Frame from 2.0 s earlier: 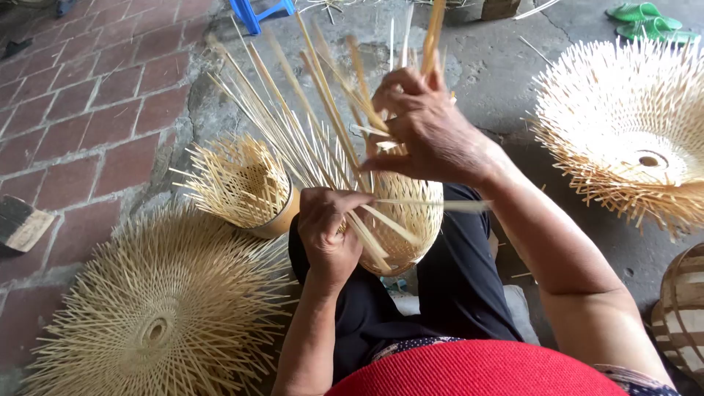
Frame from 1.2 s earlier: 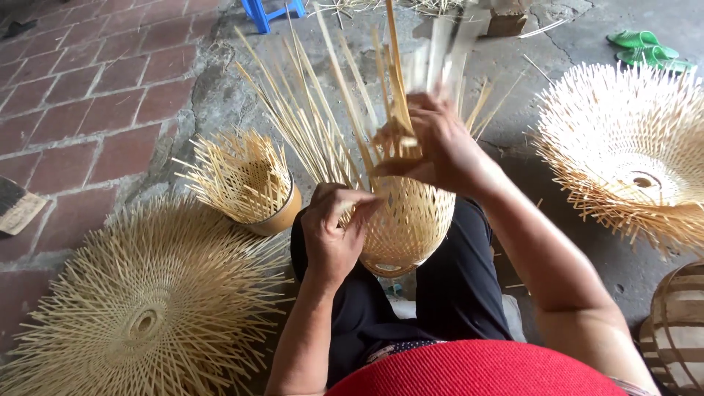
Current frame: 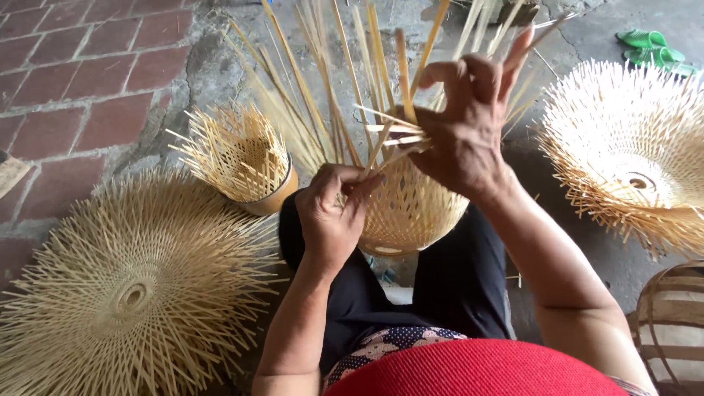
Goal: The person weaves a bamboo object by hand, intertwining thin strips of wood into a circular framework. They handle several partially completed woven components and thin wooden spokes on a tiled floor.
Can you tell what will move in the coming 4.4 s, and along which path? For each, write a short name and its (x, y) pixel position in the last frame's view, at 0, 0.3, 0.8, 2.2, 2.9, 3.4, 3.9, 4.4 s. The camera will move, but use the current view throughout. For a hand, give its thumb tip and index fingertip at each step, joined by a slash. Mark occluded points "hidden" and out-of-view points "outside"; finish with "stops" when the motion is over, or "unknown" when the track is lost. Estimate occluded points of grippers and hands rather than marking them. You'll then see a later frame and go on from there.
partly woven bamboo basket with long loose strips: (398, 181) (411, 183) (410, 187) (408, 189) (408, 189) (411, 190) (418, 185) (412, 192)
left hand: (375, 179)/(364, 179) (422, 207)/(413, 206) (403, 197)/(400, 185) (382, 190)/(358, 172) (396, 198)/(371, 179) (399, 195)/(393, 199) (403, 207)/(408, 206) (387, 195)/(385, 189)
right hand: (379, 133)/(416, 121) (406, 133)/(415, 120) (408, 151)/(436, 147) (402, 141)/(408, 126) (408, 144)/(417, 128) (400, 160)/(409, 137) (383, 168)/(387, 147) (409, 181)/(421, 161)

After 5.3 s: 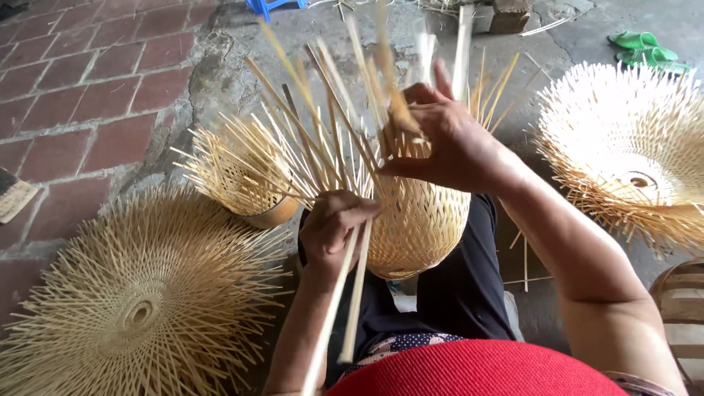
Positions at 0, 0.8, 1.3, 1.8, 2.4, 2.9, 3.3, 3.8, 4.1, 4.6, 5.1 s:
left hand: (379, 205)/(370, 210) (385, 197)/(377, 190) (394, 196)/(398, 191) (383, 192)/(378, 186) (348, 188)/(327, 150) (364, 190)/(359, 186) (378, 204)/(376, 205) (373, 193)/(361, 185) (336, 188)/(314, 164) (373, 186)/(358, 152) (384, 201)/(380, 201)
right hand: (382, 172)/(394, 149) (377, 164)/(398, 138) (379, 147)/(375, 128) (385, 165)/(391, 155) (378, 163)/(370, 156) (382, 157)/(381, 154) (368, 193)/(357, 172) (373, 190)/(360, 175) (373, 157)/(372, 159) (414, 148)/(404, 116) (399, 169)/(391, 133)

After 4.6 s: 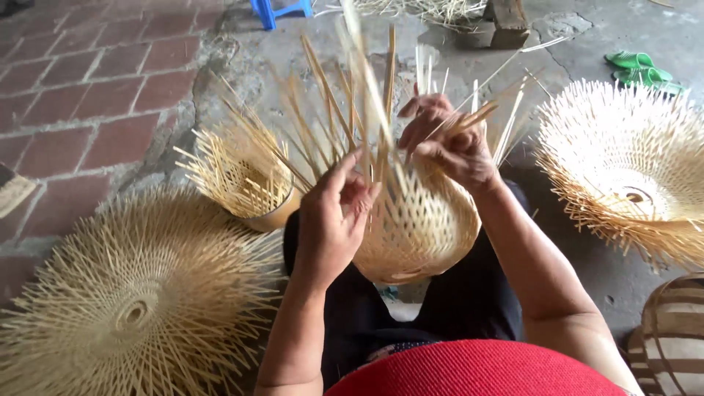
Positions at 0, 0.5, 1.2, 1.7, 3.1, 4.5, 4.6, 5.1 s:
left hand: (377, 189)/(364, 154) (387, 204)/(384, 204) (385, 202)/(386, 204) (388, 197)/(374, 199) (339, 178)/(326, 159) (398, 194)/(383, 172) (390, 192)/(376, 180) (388, 203)/(392, 202)
right hand: (419, 152)/(410, 121) (404, 173)/(396, 138) (392, 183)/(399, 162) (400, 194)/(396, 180) (389, 153)/(399, 153) (406, 150)/(414, 141) (405, 150)/(413, 138) (399, 167)/(414, 139)

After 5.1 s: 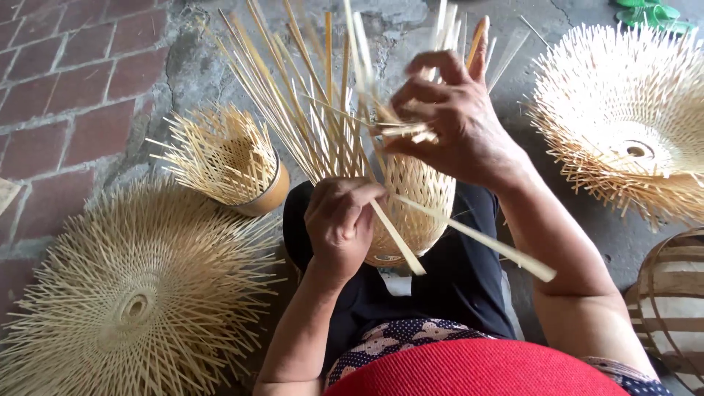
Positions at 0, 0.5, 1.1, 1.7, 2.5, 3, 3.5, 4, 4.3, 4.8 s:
partly woven bamboo basket with long loose strips: (392, 178) (387, 182) (387, 180) (386, 180) (380, 183) (384, 182) (386, 183) (386, 182) (382, 182) (378, 187)
left hand: (375, 189)/(378, 189) (383, 184)/(368, 180) (382, 194)/(374, 190) (381, 190)/(376, 195) (387, 180)/(378, 174) (364, 167)/(354, 139) (372, 183)/(364, 182) (362, 189)/(353, 181) (365, 192)/(349, 180) (366, 188)/(355, 188)
right hand: (383, 149)/(398, 116) (394, 169)/(393, 156) (386, 139)/(403, 107) (381, 169)/(378, 147) (390, 182)/(388, 167) (381, 143)/(393, 125) (385, 164)/(390, 139) (379, 139)/(384, 122) (370, 152)/(373, 118) (366, 154)/(382, 136)

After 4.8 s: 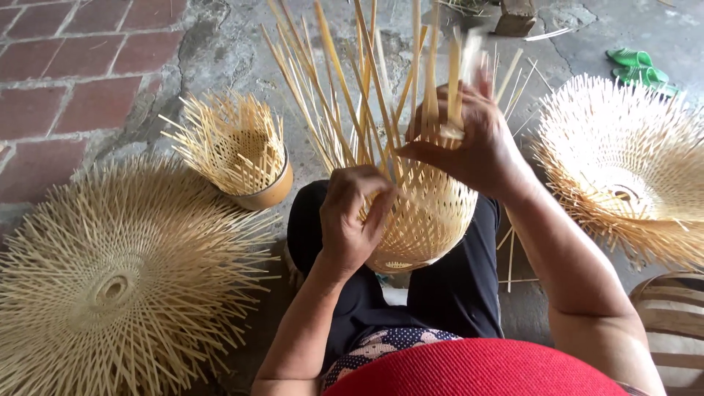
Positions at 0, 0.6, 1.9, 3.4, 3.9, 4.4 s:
partly woven bamboo basket with long loose strips: (407, 189) (405, 190) (411, 184) (418, 182) stops
left hand: (394, 189)/(387, 186) (392, 182)/(382, 181) (382, 177)/(374, 147) (397, 175)/(391, 137) (403, 178)/(398, 143) (414, 181)/(411, 174)
right hand: (400, 156)/(416, 141) (405, 173)/(417, 151) (452, 121)/(447, 118) (431, 134)/(441, 130) (430, 142)/(439, 132) (424, 134)/(428, 124)

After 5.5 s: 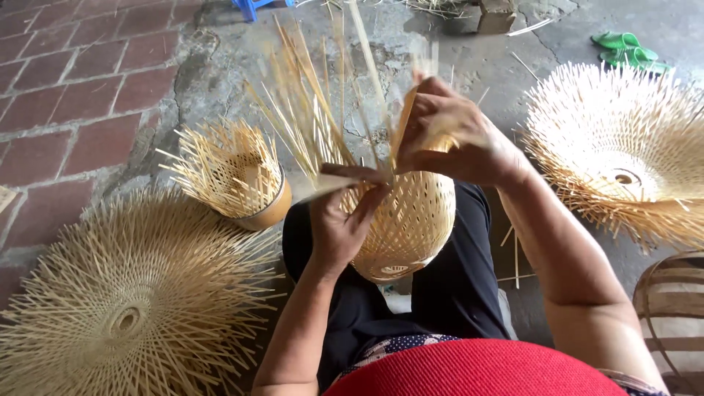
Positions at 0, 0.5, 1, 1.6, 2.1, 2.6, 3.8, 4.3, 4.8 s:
left hand: (386, 188)/(379, 182) (381, 185)/(361, 192) (388, 188)/(381, 193) (351, 179)/(335, 164) (380, 191)/(375, 189) (387, 208)/(376, 209) (378, 186)/(373, 177) (390, 194)/(389, 190) (388, 181)/(381, 178)
right hand: (399, 173)/(405, 156) (386, 164)/(389, 124) (380, 165)/(396, 143) (382, 136)/(392, 128) (466, 121)/(465, 120) (400, 122)/(404, 118) (392, 137)/(405, 121) (396, 130)/(408, 122) (406, 173)/(408, 156)

